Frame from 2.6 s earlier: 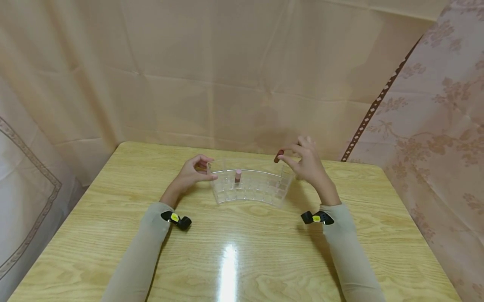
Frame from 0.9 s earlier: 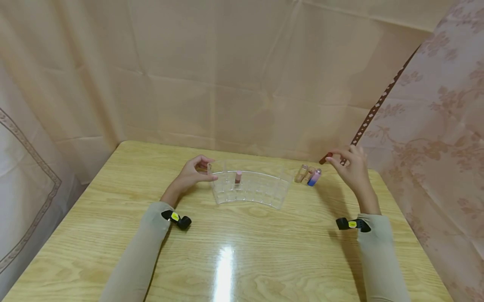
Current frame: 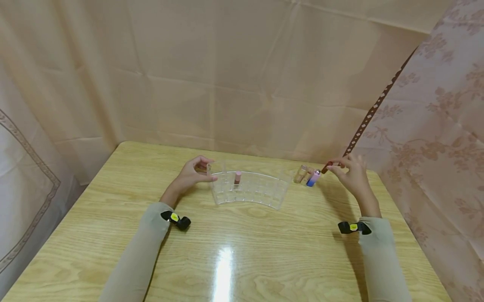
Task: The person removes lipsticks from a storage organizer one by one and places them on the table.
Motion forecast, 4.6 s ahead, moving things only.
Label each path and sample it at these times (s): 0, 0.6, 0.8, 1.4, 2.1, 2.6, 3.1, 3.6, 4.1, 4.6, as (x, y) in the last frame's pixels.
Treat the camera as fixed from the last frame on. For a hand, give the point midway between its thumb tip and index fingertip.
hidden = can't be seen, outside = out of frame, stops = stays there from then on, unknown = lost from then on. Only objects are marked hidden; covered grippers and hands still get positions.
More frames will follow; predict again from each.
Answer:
dark red lipstick: (327, 168) (325, 171) (324, 173) (321, 177) stops
right hand: (330, 166) (327, 170) (326, 171) (323, 174) stops

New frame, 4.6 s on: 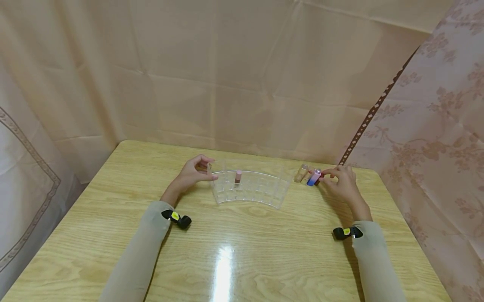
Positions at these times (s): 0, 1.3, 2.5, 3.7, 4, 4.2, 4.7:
right hand: (322, 177) (320, 176) (319, 169) (304, 162) (296, 160) (290, 159) (267, 158)

